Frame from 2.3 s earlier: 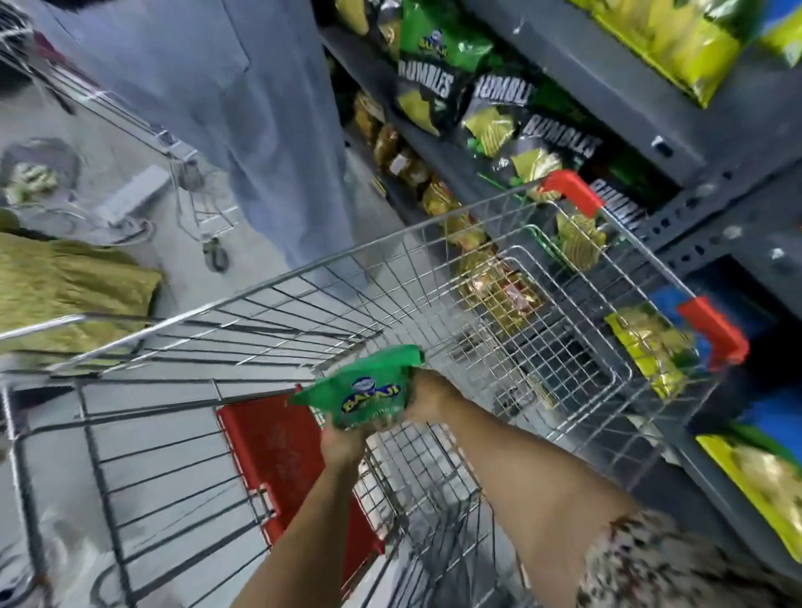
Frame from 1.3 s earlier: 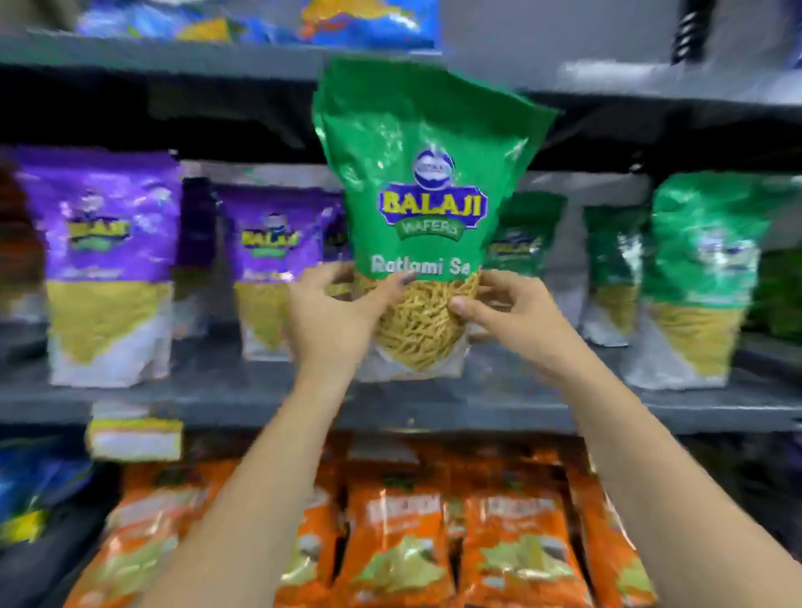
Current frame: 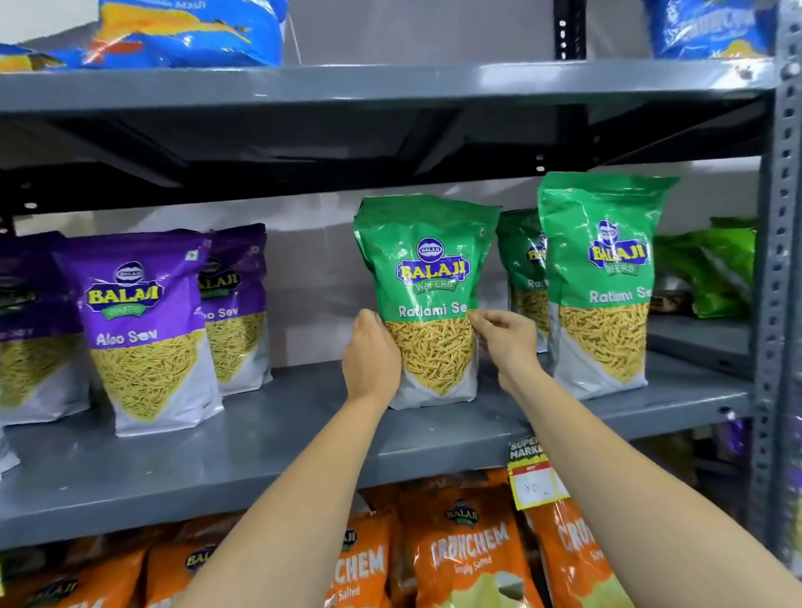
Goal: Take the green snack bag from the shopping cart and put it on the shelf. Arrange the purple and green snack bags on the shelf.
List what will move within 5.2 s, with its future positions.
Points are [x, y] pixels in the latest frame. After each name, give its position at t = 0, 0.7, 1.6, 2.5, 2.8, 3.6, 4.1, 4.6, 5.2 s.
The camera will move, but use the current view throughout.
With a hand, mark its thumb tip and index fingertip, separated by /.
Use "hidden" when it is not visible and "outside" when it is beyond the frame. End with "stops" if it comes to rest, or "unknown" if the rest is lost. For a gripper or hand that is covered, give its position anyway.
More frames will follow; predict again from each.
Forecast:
purple Balaji Aloo Sev snack bag: [144, 330] [144, 330] [138, 327] [198, 323] [191, 326] [151, 339] [143, 341] [104, 347] [104, 347]
left hand: [373, 319]/[378, 331] [416, 327]/[409, 341] [112, 355]/[106, 355] [122, 358]/[145, 366] [112, 360]/[152, 372] [76, 381]/[98, 411] [72, 387]/[95, 410] outside outside
right hand: [468, 318]/[468, 317] [461, 376]/[466, 355] [326, 345]/[317, 340] [201, 377]/[238, 347] [182, 393]/[225, 364] [142, 422]/[185, 385] [145, 422]/[178, 392] [70, 391]/[88, 372] outside

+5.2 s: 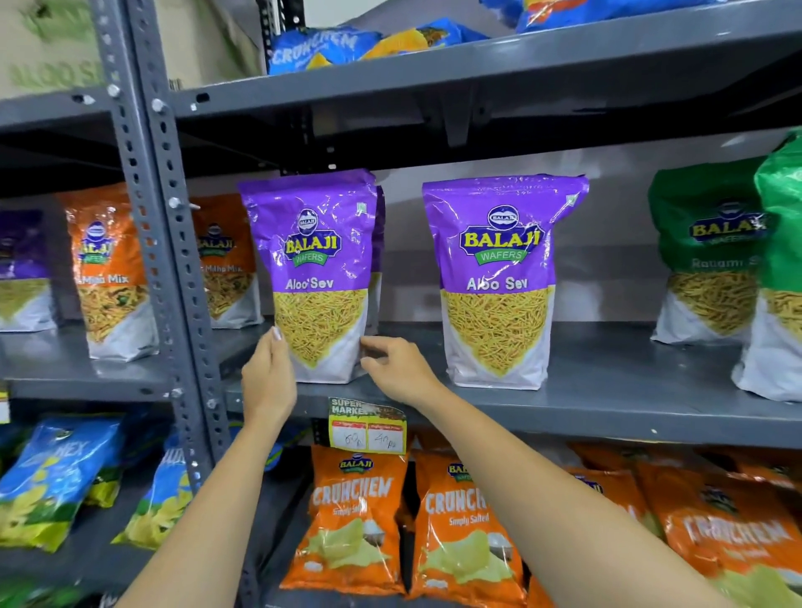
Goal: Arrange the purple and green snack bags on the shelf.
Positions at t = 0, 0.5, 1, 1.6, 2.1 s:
green Balaji Ratlami Sev snack bag: [779, 276] [779, 276] [779, 276] [779, 276] outside
left hand: [274, 330]/[291, 334] [422, 312]/[416, 293] [467, 319]/[450, 300] outside/[729, 324] outside/[740, 344]
right hand: [368, 360]/[360, 340] [552, 322]/[569, 292] [515, 327]/[509, 300] outside outside

